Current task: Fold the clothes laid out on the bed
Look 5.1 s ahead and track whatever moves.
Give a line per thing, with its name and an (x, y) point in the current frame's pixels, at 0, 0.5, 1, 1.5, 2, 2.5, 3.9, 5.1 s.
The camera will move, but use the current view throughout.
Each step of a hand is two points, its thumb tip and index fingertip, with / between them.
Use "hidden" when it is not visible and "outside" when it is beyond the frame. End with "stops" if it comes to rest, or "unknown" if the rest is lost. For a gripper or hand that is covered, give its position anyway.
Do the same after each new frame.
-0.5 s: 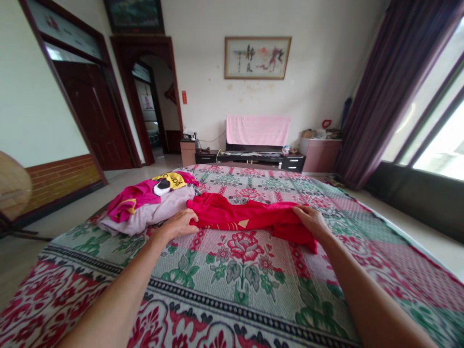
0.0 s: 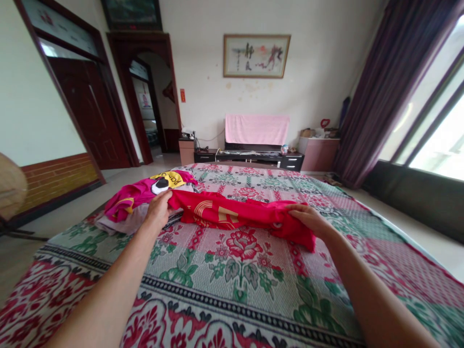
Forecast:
red T-shirt: (243, 214) (242, 218) (246, 218) (246, 217) (242, 222) (243, 222) (242, 225) (244, 206)
left hand: (173, 192)/(173, 191) (171, 194)/(170, 192) (184, 213)/(186, 206) (185, 209)/(187, 207) (178, 217)/(174, 219) (186, 213)/(187, 207) (207, 201)/(209, 202) (189, 233)/(201, 224)
right hand: (288, 212)/(284, 210) (290, 214)/(285, 212) (284, 222)/(283, 218) (295, 225)/(295, 228) (294, 213)/(292, 213) (297, 214)/(302, 207) (310, 208)/(307, 210) (281, 232)/(276, 228)

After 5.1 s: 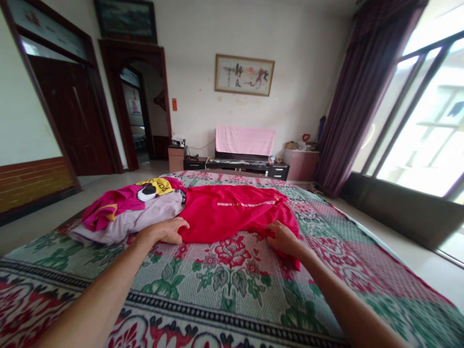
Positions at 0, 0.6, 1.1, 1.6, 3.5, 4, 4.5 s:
red T-shirt: (233, 213) (235, 210) (238, 215) (241, 221) (245, 218) (239, 220) (239, 218)
left hand: (177, 242)/(189, 232) (173, 229)/(186, 221) (168, 229)/(176, 232) (165, 238)/(170, 240) (165, 242)/(169, 243) stops
right hand: (269, 237)/(264, 234) (291, 224)/(284, 224) (312, 237)/(302, 238) (314, 251)/(311, 250) (319, 216)/(315, 222) (305, 222)/(303, 224) (291, 240)/(287, 241)

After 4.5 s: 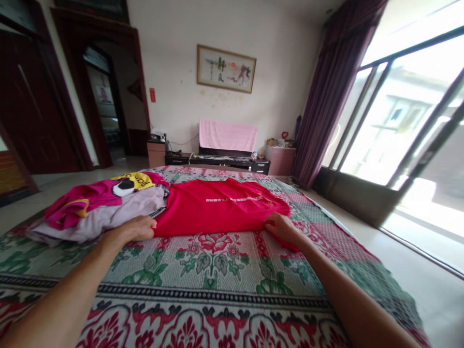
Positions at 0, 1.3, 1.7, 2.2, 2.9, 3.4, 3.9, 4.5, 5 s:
red T-shirt: (221, 207) (224, 204) (223, 204) (225, 203) (223, 207) (221, 205) (224, 179) (224, 189) (224, 196)
left hand: (147, 237)/(150, 237) (161, 214)/(165, 211) (160, 213)/(164, 212) (159, 214)/(163, 214) (159, 220)/(159, 220) (169, 205)/(168, 202) unknown
right hand: (267, 224)/(264, 225) (274, 217)/(270, 217) (274, 225)/(273, 225) (282, 223)/(277, 220) (290, 228)/(280, 226) (278, 209)/(277, 210) (277, 190)/(275, 184) (280, 205)/(277, 198) (281, 212)/(274, 208)

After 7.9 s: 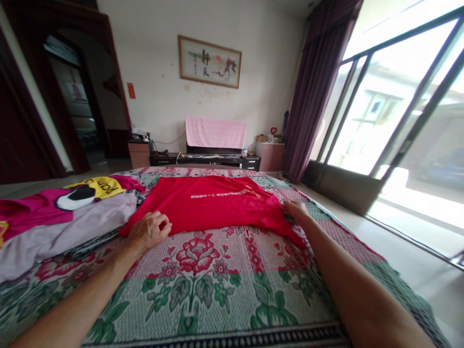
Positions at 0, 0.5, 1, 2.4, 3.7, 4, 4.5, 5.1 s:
left hand: (170, 224)/(167, 227) (171, 225)/(168, 230) (149, 222)/(143, 230) (157, 221)/(158, 213) (188, 231)/(188, 227) stops
right hand: (282, 202)/(281, 207) (278, 216)/(287, 220) unknown

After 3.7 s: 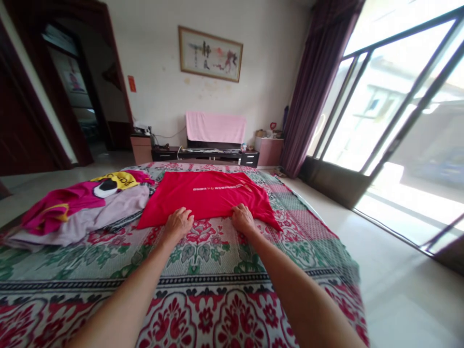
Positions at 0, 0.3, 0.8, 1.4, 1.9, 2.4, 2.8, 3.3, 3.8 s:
left hand: (192, 215)/(192, 212) (192, 215)/(191, 212) (191, 215)/(190, 211) (191, 215)/(190, 211) (191, 215)/(190, 211) (191, 216)/(190, 212) (237, 222)/(238, 222) (252, 224)/(253, 228) (251, 227)/(253, 231)
right hand: (234, 212)/(231, 210) (235, 213)/(231, 212) (239, 211)/(234, 208) (258, 212)/(257, 203) (259, 213)/(254, 213) (275, 208)/(272, 210) (269, 214)/(270, 218) (276, 219)/(275, 221) unknown

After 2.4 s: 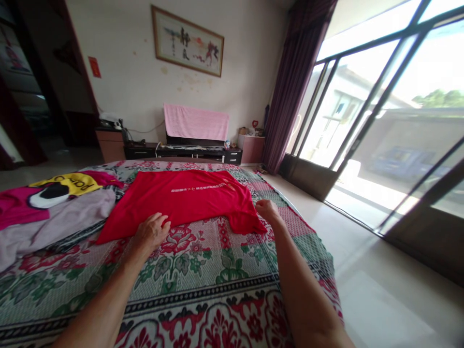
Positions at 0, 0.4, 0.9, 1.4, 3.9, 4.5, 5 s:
red T-shirt: (183, 197) (184, 197) (185, 198) (186, 199) (192, 197) stops
left hand: (167, 222)/(167, 217) (219, 225)/(220, 225) (234, 226)/(236, 230) (234, 229)/(236, 233) (103, 239)/(103, 243) (107, 222)/(109, 225) (106, 221)/(110, 221)
right hand: (257, 207)/(255, 210) (251, 214)/(253, 217) (259, 218)/(257, 220) unknown

